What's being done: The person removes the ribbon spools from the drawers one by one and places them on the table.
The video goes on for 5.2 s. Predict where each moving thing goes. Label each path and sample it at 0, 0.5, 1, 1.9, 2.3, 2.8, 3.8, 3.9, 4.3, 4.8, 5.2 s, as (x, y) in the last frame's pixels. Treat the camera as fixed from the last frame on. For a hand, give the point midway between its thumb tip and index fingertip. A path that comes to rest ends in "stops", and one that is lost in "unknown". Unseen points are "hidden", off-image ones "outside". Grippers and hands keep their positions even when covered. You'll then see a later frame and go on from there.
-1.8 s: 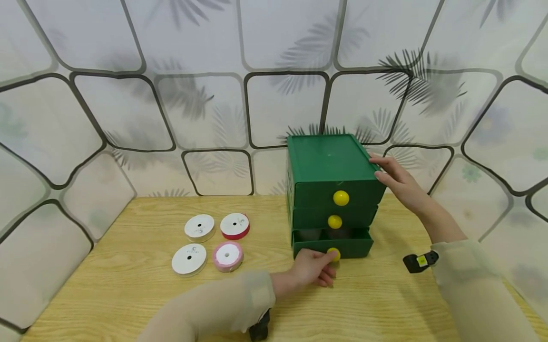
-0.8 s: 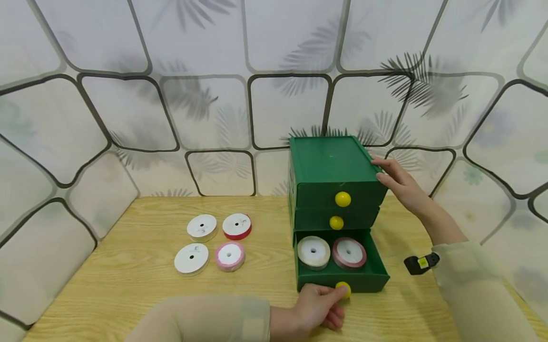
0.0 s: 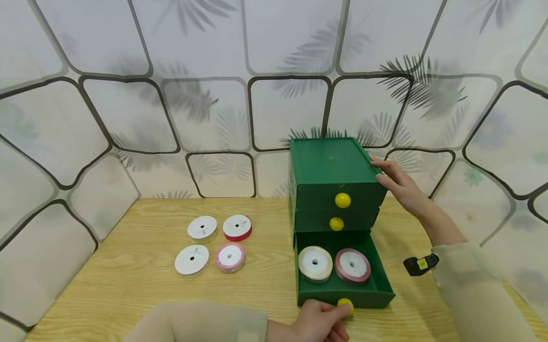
large pink ribbon spool: (353, 265) (353, 265) (353, 265) (353, 265) (353, 265) (355, 262) (356, 265) (358, 264) (357, 262) (336, 252) (302, 248)
left hand: (350, 317) (353, 313) (353, 281) (357, 266) (358, 265) (356, 266) (357, 265) (358, 265) (358, 262) (338, 254) (306, 250)

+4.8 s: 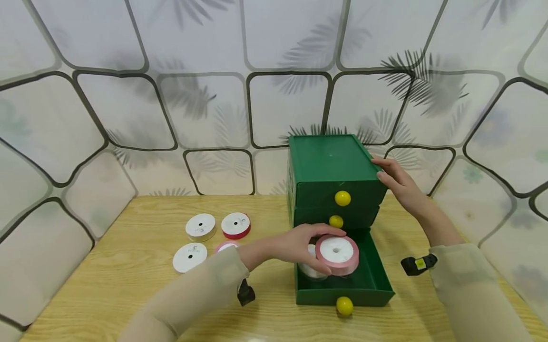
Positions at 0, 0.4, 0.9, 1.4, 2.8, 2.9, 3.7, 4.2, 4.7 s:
large pink ribbon spool: (337, 253) (304, 249) (255, 257) (213, 269) (175, 297) stops
left hand: (338, 252) (306, 249) (258, 256) (218, 269) (178, 296) (179, 296) (195, 273) (250, 247) (297, 244)

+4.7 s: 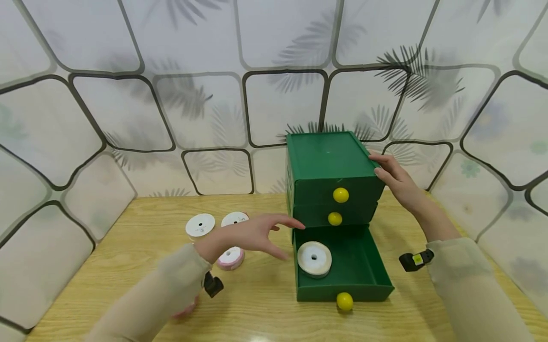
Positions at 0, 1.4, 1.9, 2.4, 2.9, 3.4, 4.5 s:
cream ribbon spool: (314, 258) (315, 259) (317, 261) (321, 263) (322, 261) (321, 253) (273, 253)
left hand: (296, 242) (321, 262) (321, 262) (324, 264) (325, 262) (324, 253) (279, 253)

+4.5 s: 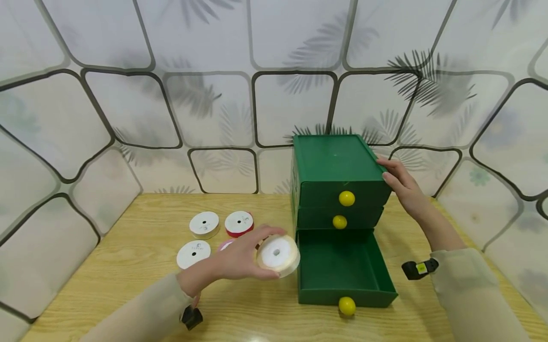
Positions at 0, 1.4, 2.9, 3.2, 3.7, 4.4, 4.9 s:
cream ribbon spool: (278, 255) (227, 285) (225, 292) stops
left hand: (283, 254) (233, 284) (231, 287) (237, 284) (270, 297) (309, 316) (329, 314)

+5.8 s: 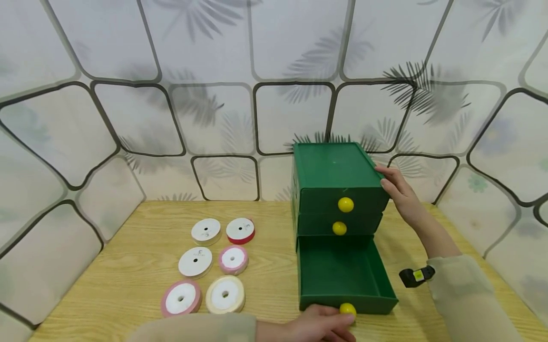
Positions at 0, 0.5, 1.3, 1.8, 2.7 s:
green bottom drawer with yellow knob: (346, 291) (345, 288) (344, 274) (340, 261) (336, 245)
left hand: (351, 320) (351, 313) (351, 295) (346, 276) (339, 252)

